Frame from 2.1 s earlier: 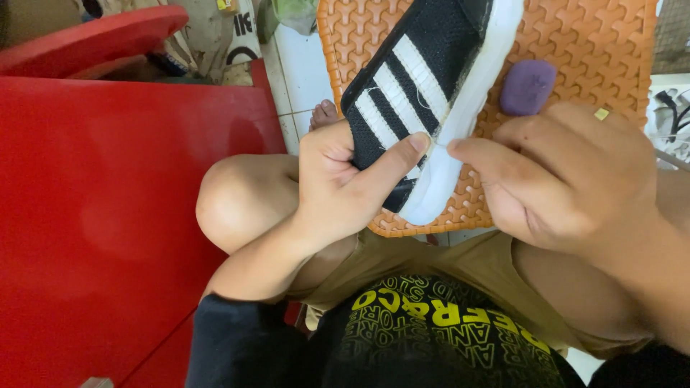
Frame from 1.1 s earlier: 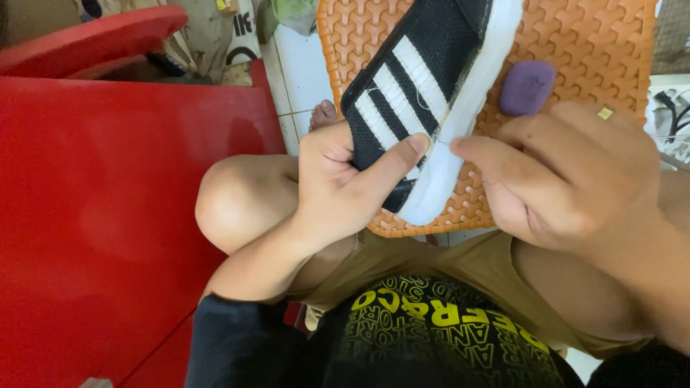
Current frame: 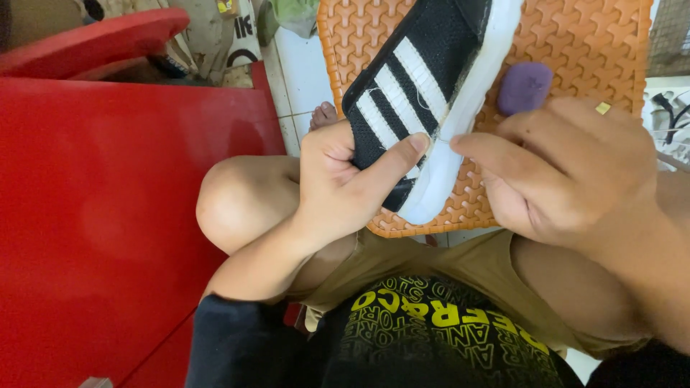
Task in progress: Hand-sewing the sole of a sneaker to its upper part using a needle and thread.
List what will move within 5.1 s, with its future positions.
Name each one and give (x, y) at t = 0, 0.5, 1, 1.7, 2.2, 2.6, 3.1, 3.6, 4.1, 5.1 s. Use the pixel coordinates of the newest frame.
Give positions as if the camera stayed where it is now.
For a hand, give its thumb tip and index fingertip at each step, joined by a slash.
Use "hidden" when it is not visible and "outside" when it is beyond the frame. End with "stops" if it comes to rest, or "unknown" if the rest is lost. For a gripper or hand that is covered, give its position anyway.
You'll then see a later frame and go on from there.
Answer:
black sneaker with white stripes and white sole: (428, 97) (428, 99) (428, 84) (426, 75) (402, 65) (404, 65) (404, 67) (403, 71) (448, 94) (447, 157)
sewing awl with thin metal needle: (446, 141) (446, 143) (461, 137) (525, 121) (574, 109) (578, 109) (545, 103) (567, 123) (570, 104) hidden
left hand: (419, 140)/(362, 182) (418, 142)/(366, 182) (421, 136)/(360, 171) (402, 111)/(355, 137) (392, 94)/(351, 135) (396, 98)/(348, 137) (397, 99)/(350, 138) (399, 100)/(364, 136) (416, 123)/(412, 127) (415, 152)/(433, 132)
right hand: (489, 133)/(461, 139) (491, 130)/(463, 137) (512, 124)/(480, 129) (546, 97)/(494, 90) (516, 108)/(527, 96) (551, 99)/(541, 68) (550, 95)/(531, 74) (516, 103)/(527, 93) (536, 104)/(559, 84) (540, 164)/(533, 151)

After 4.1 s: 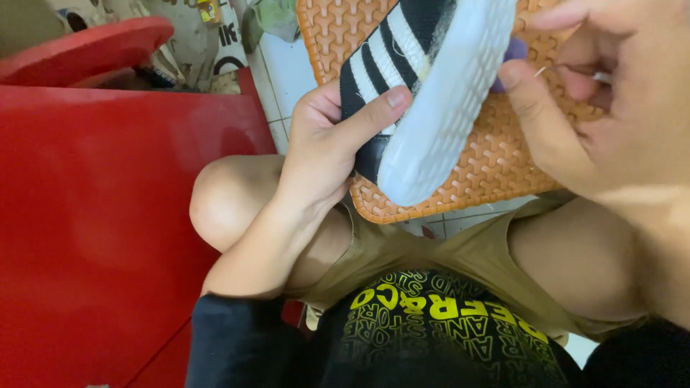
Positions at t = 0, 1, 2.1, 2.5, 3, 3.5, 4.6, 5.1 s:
black sneaker with white stripes and white sole: (426, 65) (430, 124) (445, 120) (453, 115) (455, 113) (459, 109) (457, 70) (442, 54)
sewing awl with thin metal needle: (544, 69) hidden (493, 107) (500, 91) (502, 92) (506, 90) hidden (481, 77)
left hand: (398, 96)/(394, 102) (398, 119)/(415, 101) (418, 110)/(443, 107) (437, 108)/(441, 119) (439, 107)/(446, 116) (444, 104)/(452, 110) (449, 108)/(406, 148) (436, 104)/(396, 151)
right hand: (513, 73)/(533, 51) (519, 121)/(512, 113) (513, 136)/(511, 95) (522, 128)/(523, 84) (521, 124)/(521, 82) (526, 123)/(523, 82) (563, 69)/(544, 51) (542, 79)/(505, 73)

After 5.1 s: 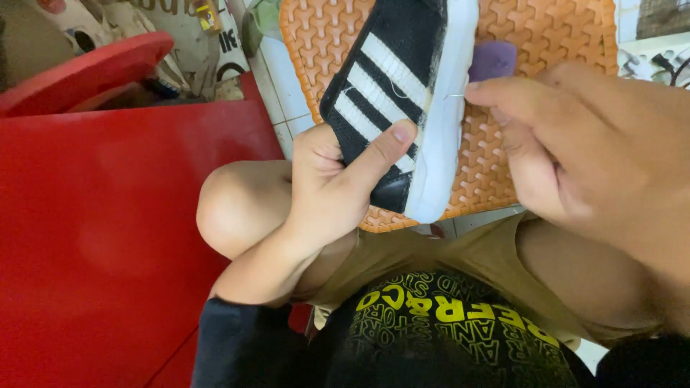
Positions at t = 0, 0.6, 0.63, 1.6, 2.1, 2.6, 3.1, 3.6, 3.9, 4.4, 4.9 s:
black sneaker with white stripes and white sole: (408, 81) (417, 89) (417, 89) (418, 97) stops
sewing awl with thin metal needle: (457, 96) (437, 127) (437, 127) (438, 141) (438, 138) (434, 144) stops
left hand: (406, 132)/(368, 181) (405, 130)/(352, 179) (405, 131)/(356, 180) (404, 136)/(363, 189) (404, 136)/(356, 187) (404, 135)/(358, 187) (405, 136)/(363, 187) (405, 137)/(369, 187) (405, 136)/(366, 187) (405, 137)/(359, 188) (406, 137)/(366, 187)
right hand: (522, 96)/(481, 93) (491, 133)/(454, 119) (490, 135)/(453, 121) (488, 150)/(455, 135) (492, 147)/(455, 132) (496, 149)/(448, 140) (497, 141)/(449, 140) (496, 146)/(447, 138) (497, 148)/(446, 139) (492, 146)/(451, 137) (495, 141)/(451, 137)

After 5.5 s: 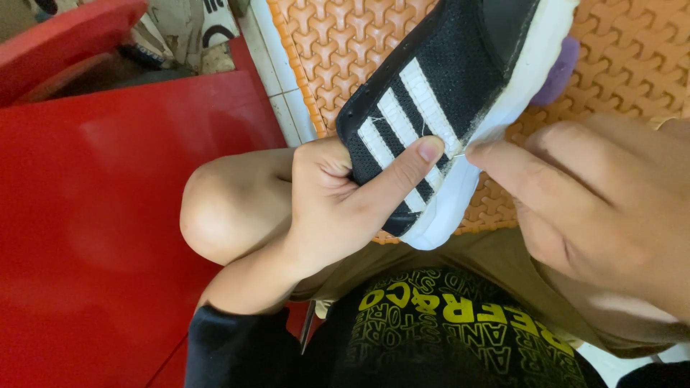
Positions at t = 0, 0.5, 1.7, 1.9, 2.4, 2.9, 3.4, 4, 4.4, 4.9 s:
right hand: (536, 166)/(479, 147) (538, 155)/(482, 148) (511, 158)/(476, 146) (512, 158)/(483, 147) (523, 162)/(478, 146) (527, 160)/(479, 147) (537, 154)/(483, 147) (538, 151)/(481, 144) (539, 153)/(484, 146) (544, 154)/(480, 148)

